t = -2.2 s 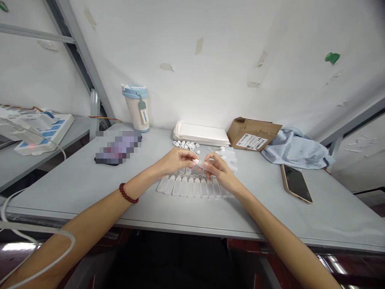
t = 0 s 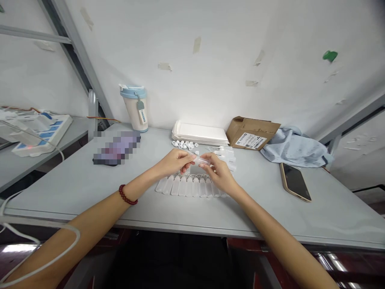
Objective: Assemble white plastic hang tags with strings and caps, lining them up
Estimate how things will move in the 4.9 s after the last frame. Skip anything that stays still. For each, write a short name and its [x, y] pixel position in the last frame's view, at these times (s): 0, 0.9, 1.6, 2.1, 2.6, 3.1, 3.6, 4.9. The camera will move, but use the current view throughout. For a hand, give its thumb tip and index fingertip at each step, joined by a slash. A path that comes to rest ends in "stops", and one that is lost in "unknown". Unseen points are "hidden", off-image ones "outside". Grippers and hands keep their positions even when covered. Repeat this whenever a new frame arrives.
translucent white tag with string: [203, 161] [204, 162] [203, 162] [205, 164] [206, 162] [226, 145] [224, 147] [224, 148]
translucent white tag with string: hidden hidden hidden hidden hidden [187, 167] [187, 167] [197, 162]
small white cap: [197, 159] [197, 162] [197, 160] [199, 163] [199, 161] [220, 143] [220, 147] hidden
left hand: [198, 156]/[188, 168] [200, 163]/[197, 167] [200, 158]/[190, 170] [202, 164]/[194, 172] [198, 162]/[196, 166] [171, 148]/[177, 143] [171, 148]/[177, 143] [176, 145]/[175, 142]
right hand: [201, 164]/[200, 159] [206, 159]/[203, 167] [201, 163]/[198, 161] [205, 161]/[203, 168] [206, 156]/[212, 169] [228, 147]/[225, 143] [229, 149]/[226, 144] [196, 168]/[190, 169]

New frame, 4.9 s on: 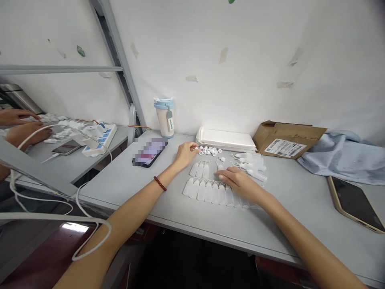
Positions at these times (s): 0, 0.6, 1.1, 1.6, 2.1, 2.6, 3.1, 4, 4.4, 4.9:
translucent white tag with string: [221, 169] [227, 167] [226, 172] [228, 170] stops
small white cap: [197, 149] [215, 158] [219, 161] [221, 164] [221, 164] [224, 165] stops
left hand: [200, 150]/[199, 148] [219, 158]/[215, 158] [223, 162]/[219, 159] [224, 165]/[223, 163] [224, 167]/[222, 163] [226, 162]/[221, 173] [227, 165]/[219, 175] [229, 165]/[221, 174] [229, 165]/[226, 171] [228, 162]/[221, 175]
right hand: [221, 174]/[215, 175] [228, 171]/[222, 170] [227, 178]/[223, 180] [235, 175]/[233, 176] [234, 169]/[233, 168] [234, 165]/[234, 167] [229, 170]/[229, 169] [230, 167]/[230, 173] [232, 165]/[231, 172] [231, 168]/[231, 168]

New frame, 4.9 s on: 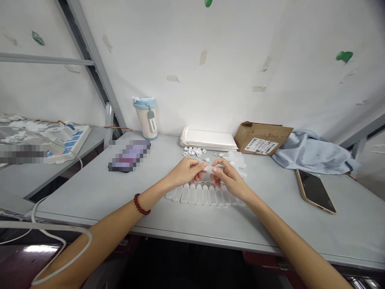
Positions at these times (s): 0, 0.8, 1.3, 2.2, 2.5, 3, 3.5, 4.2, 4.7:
translucent white tag with string: [212, 169] [214, 170] [213, 168] [216, 172] [215, 171] [216, 170] [221, 157] [230, 150] [230, 151]
small white cap: [206, 167] [208, 168] [207, 165] [208, 170] [209, 168] [209, 168] [215, 156] [226, 149] [226, 149]
left hand: [210, 163]/[204, 176] [211, 169]/[208, 174] [210, 161]/[205, 175] [209, 173]/[207, 178] [211, 170]/[209, 176] [211, 169]/[207, 179] [209, 163]/[210, 162] [210, 162]/[214, 165] [189, 155]/[190, 153]
right hand: [213, 168]/[213, 168] [213, 166]/[215, 172] [212, 169]/[213, 167] [213, 169]/[216, 179] [212, 167]/[217, 178] [212, 169]/[210, 172] [219, 156]/[218, 156] [233, 152]/[229, 148] [231, 153]/[230, 149]

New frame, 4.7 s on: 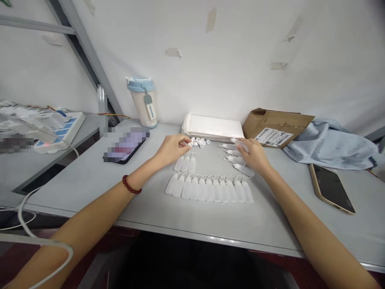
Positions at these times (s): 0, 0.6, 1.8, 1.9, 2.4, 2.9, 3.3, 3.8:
translucent white tag with string: [192, 165] [192, 165] [217, 156] [217, 156] [215, 159] stops
small white cap: [190, 144] [192, 132] [203, 150] [203, 151] [206, 151] [206, 153] [208, 154] [208, 156]
left hand: [191, 147]/[192, 144] [196, 133]/[194, 130] [206, 151]/[203, 151] [206, 152]/[203, 151] [207, 152]/[206, 151] [209, 155]/[208, 155] [210, 156]/[209, 154] [213, 157]/[209, 161]
right hand: [238, 145]/[236, 140] [193, 183]/[187, 168] [217, 160]/[215, 161] [217, 161]/[216, 162] [216, 164]/[213, 167] [219, 161]/[215, 161] [219, 160]/[211, 155] [219, 160]/[215, 156]

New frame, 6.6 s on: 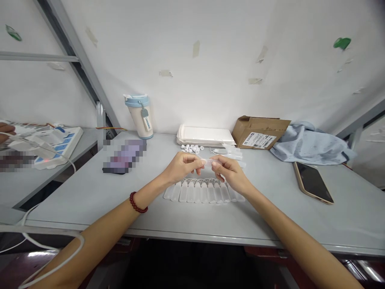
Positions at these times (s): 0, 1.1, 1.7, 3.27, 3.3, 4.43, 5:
translucent white tag with string: [209, 164] [209, 164] [211, 164] [233, 151] [232, 151] [230, 148] [230, 148]
translucent white tag with string: hidden hidden hidden [182, 170] [182, 170] [191, 168] [210, 157]
small white cap: [203, 162] [204, 162] [205, 163] [227, 147] [226, 147] hidden hidden
left hand: [207, 161]/[202, 172] [207, 160]/[199, 174] [209, 164]/[204, 170] [181, 151]/[186, 153] [180, 151]/[185, 152] [184, 153]/[185, 159] [183, 156]/[182, 158]
right hand: [211, 162]/[208, 166] [210, 163]/[206, 165] [212, 159]/[223, 171] [232, 153]/[228, 149] [229, 154]/[225, 150] [192, 168]/[190, 173] [208, 164]/[205, 164]

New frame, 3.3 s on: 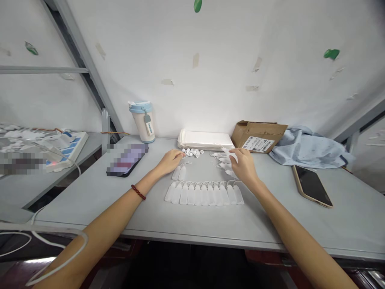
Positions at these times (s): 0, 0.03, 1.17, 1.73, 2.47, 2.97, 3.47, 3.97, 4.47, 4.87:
translucent white tag with string: [182, 173] [182, 173] [191, 171] [210, 160] [207, 167] [207, 168] [206, 168] [207, 169] [210, 167] [210, 166]
small white cap: hidden hidden [185, 156] [183, 158] [196, 157] [197, 159] [199, 162] stops
left hand: [181, 155]/[186, 156] [181, 155]/[186, 156] [184, 157]/[185, 162] [183, 159]/[183, 162] [199, 158]/[193, 158] [202, 163]/[199, 158] [204, 164]/[200, 162] [204, 164]/[203, 167] [205, 169]/[202, 165] [203, 158]/[201, 167]
right hand: [231, 156]/[227, 153] [228, 157]/[224, 154] [192, 171]/[190, 176] [207, 167]/[205, 168] [207, 171]/[203, 173] [208, 172]/[203, 173] [209, 175]/[205, 176] [207, 172]/[208, 174] [207, 164]/[210, 166] [208, 162]/[211, 165]

